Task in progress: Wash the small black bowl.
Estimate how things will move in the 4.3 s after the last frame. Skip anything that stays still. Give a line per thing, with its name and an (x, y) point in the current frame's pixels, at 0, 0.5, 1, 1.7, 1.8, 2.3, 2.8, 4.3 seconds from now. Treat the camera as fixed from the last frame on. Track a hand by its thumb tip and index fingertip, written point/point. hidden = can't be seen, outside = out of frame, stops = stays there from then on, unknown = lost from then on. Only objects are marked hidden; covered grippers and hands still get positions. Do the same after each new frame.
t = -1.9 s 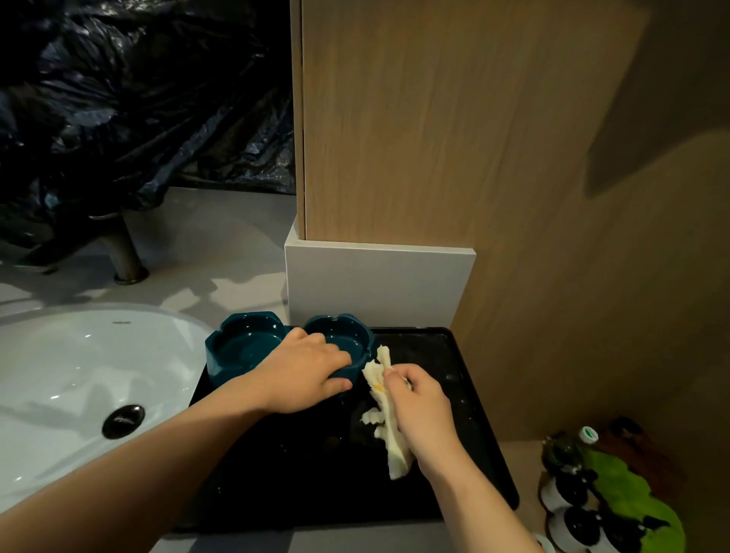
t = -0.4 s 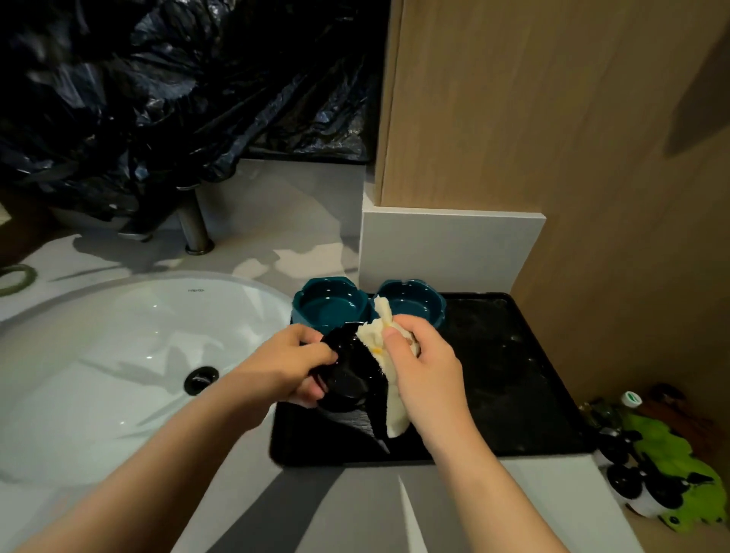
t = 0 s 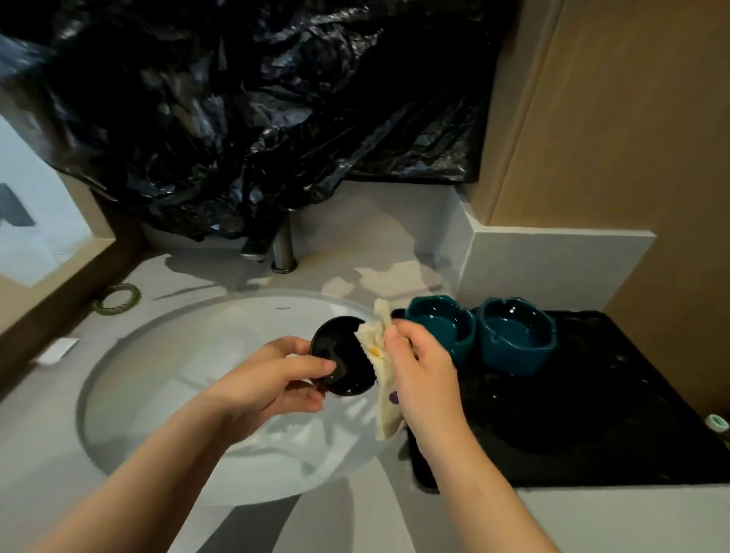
small black bowl: (343, 356) (279, 354) (293, 335) (299, 355) (297, 352) (295, 352) (305, 352) (336, 349)
cream polka-dot cloth: (381, 367) (339, 391) (345, 374) (343, 373) (341, 371) (336, 356) (333, 359) (345, 398)
left hand: (332, 368)/(326, 364) (273, 379)/(256, 354) (302, 359)/(274, 344) (314, 381)/(292, 362) (315, 375)/(288, 360) (309, 374)/(284, 360) (312, 382)/(289, 362) (342, 379)/(331, 353)
right hand: (388, 326)/(377, 320) (357, 357)/(340, 361) (367, 348)/(353, 346) (323, 371)/(357, 350) (321, 358)/(359, 354) (315, 366)/(348, 340) (318, 369)/(305, 373) (353, 365)/(349, 368)

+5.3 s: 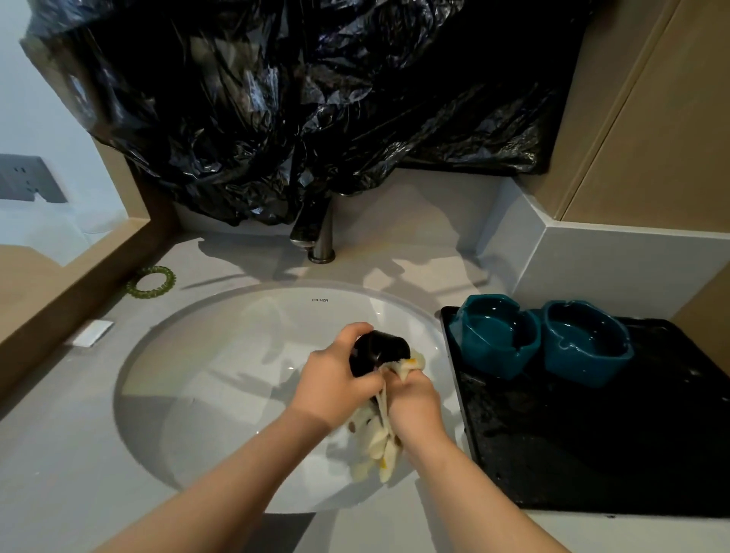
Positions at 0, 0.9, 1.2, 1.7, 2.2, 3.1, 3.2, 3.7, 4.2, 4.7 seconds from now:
small black bowl: (379, 355) (371, 375) (360, 391) (358, 403) (365, 388) (375, 378) (365, 394) (374, 378) stops
cream polka-dot cloth: (381, 420) (400, 360) (385, 354) (374, 434) (386, 357) (400, 401) (389, 360) (392, 413) (386, 421) (386, 420)
left hand: (375, 367)/(374, 321) (365, 380)/(360, 372) (355, 376)/(343, 374) (355, 382)/(335, 382) (362, 371)/(343, 374) (389, 367)/(364, 377) (381, 360)/(361, 386) (384, 377)/(373, 377) (380, 389)/(371, 366) (383, 387)/(372, 365)
right hand: (386, 367)/(374, 369) (393, 371)/(386, 350) (379, 363)/(379, 355) (370, 401)/(356, 411) (389, 375)/(384, 360) (395, 377)/(384, 370) (380, 367)/(372, 375) (393, 382)/(379, 374) (386, 379)/(372, 375) (388, 375)/(373, 371)

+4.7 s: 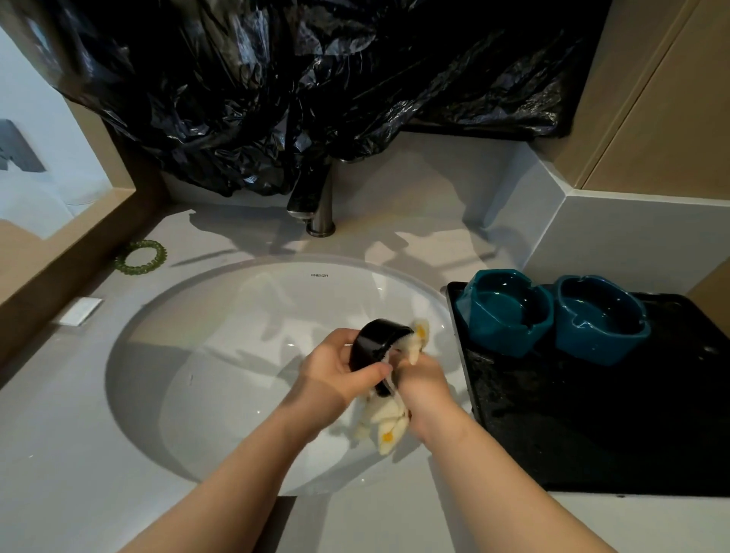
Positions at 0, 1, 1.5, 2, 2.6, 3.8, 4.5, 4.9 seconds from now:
small black bowl: (380, 353) (370, 359) (371, 382) (371, 369) (337, 362) (360, 371) (350, 370) (363, 385)
cream polka-dot cloth: (390, 399) (394, 383) (382, 344) (392, 394) (393, 372) (378, 337) (378, 407) (399, 431)
left hand: (388, 367)/(376, 344) (366, 354)/(368, 343) (375, 373)/(377, 360) (369, 353)/(371, 349) (337, 335)/(346, 332) (357, 329)/(394, 361) (352, 327)/(368, 341) (360, 348)/(369, 352)
right hand: (392, 354)/(377, 350) (391, 349)/(383, 355) (395, 370)/(379, 355) (389, 368)/(377, 354) (402, 322)/(408, 312) (368, 349)/(365, 343) (361, 370)/(340, 348) (371, 384)/(361, 387)

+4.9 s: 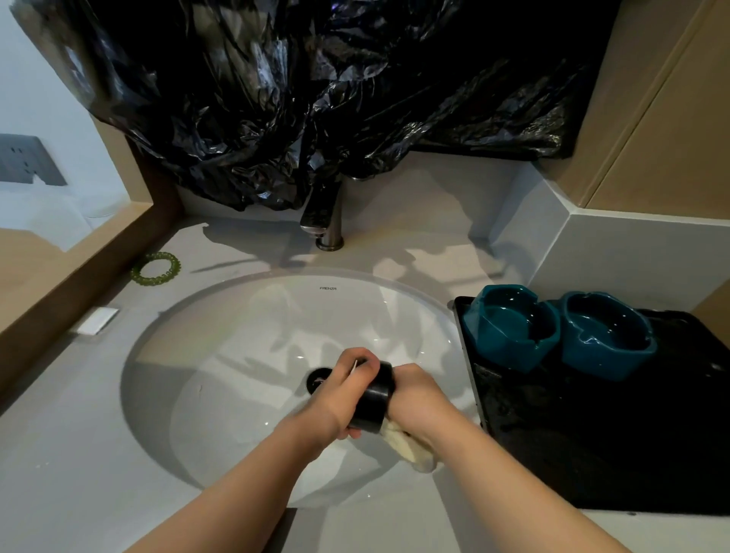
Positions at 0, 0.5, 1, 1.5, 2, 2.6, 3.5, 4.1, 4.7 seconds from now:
small black bowl: (372, 397) (360, 383) (338, 364) (362, 372) (358, 366) (350, 347) (378, 323) (376, 338) (383, 313)
cream polka-dot cloth: (407, 445) (390, 423) (396, 417) (390, 407) (407, 379) (371, 343) (412, 326) (382, 297) (392, 357)
left hand: (369, 360)/(378, 365) (364, 342)/(389, 368) (334, 334)/(344, 344) (350, 336)/(378, 357) (339, 332)/(360, 342) (354, 311)/(368, 320) (358, 280)/(375, 295) (388, 302)/(405, 316) (368, 283)/(398, 281)
right hand: (379, 396)/(370, 399) (370, 375)/(365, 363) (397, 388)/(388, 376) (392, 340)/(378, 355) (432, 333)/(419, 326) (379, 312)/(355, 291) (419, 307)/(426, 270) (398, 284)/(397, 287) (405, 296)/(384, 290)

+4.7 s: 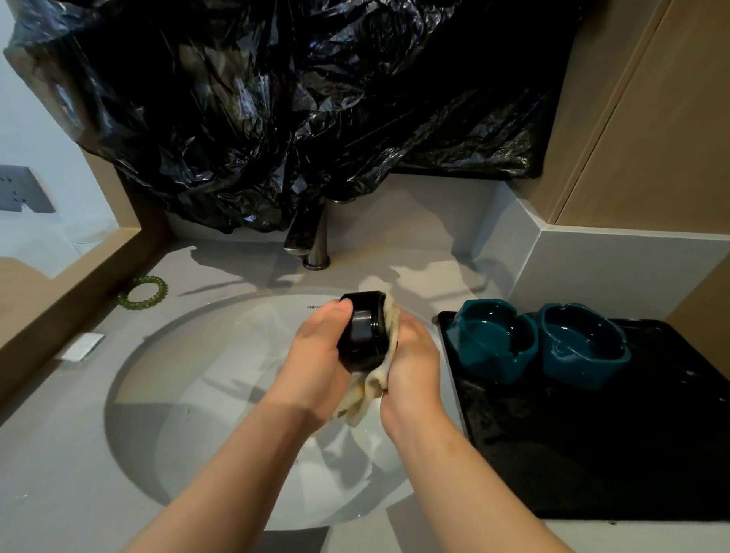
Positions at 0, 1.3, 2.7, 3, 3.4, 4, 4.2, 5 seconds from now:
small black bowl: (364, 331) (375, 336) (369, 373) (411, 316) (474, 303) (680, 340) (713, 343) (633, 333)
cream polka-dot cloth: (374, 374) (383, 376) (441, 366) (369, 412) (488, 387) outside outside outside
left hand: (348, 302)/(378, 299) (366, 293)/(393, 309) (374, 328)/(408, 333) (387, 280)/(410, 293) (479, 295)/(464, 318) (703, 345)/(674, 343) outside/(687, 370) (632, 345)/(626, 346)
right hand: (386, 313)/(365, 308) (399, 308)/(376, 300) (374, 310)/(363, 272) (411, 320)/(411, 301) (509, 340)/(496, 318) outside outside outside

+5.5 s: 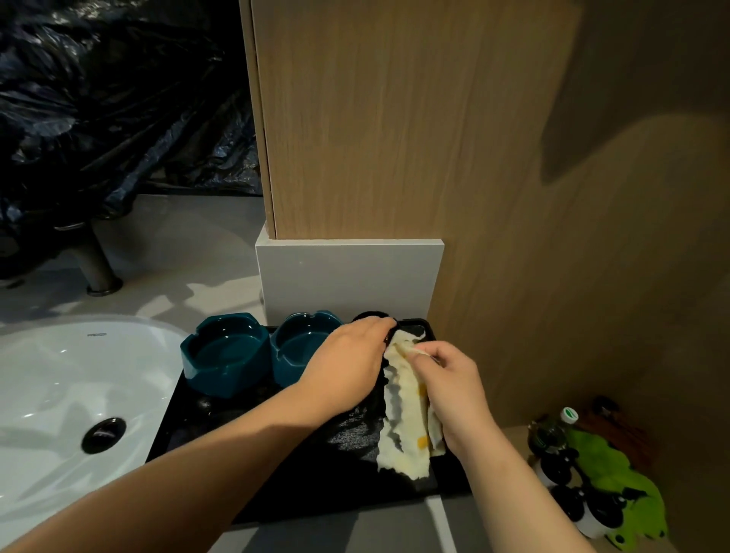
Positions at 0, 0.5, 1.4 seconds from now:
cream polka-dot cloth: (406, 407) (326, 397) (299, 461)
left hand: (386, 336)/(396, 306) (295, 344)/(305, 347) (265, 423)/(272, 394)
right hand: (407, 349)/(402, 359) (352, 397)/(349, 390) (327, 431)/(320, 396)

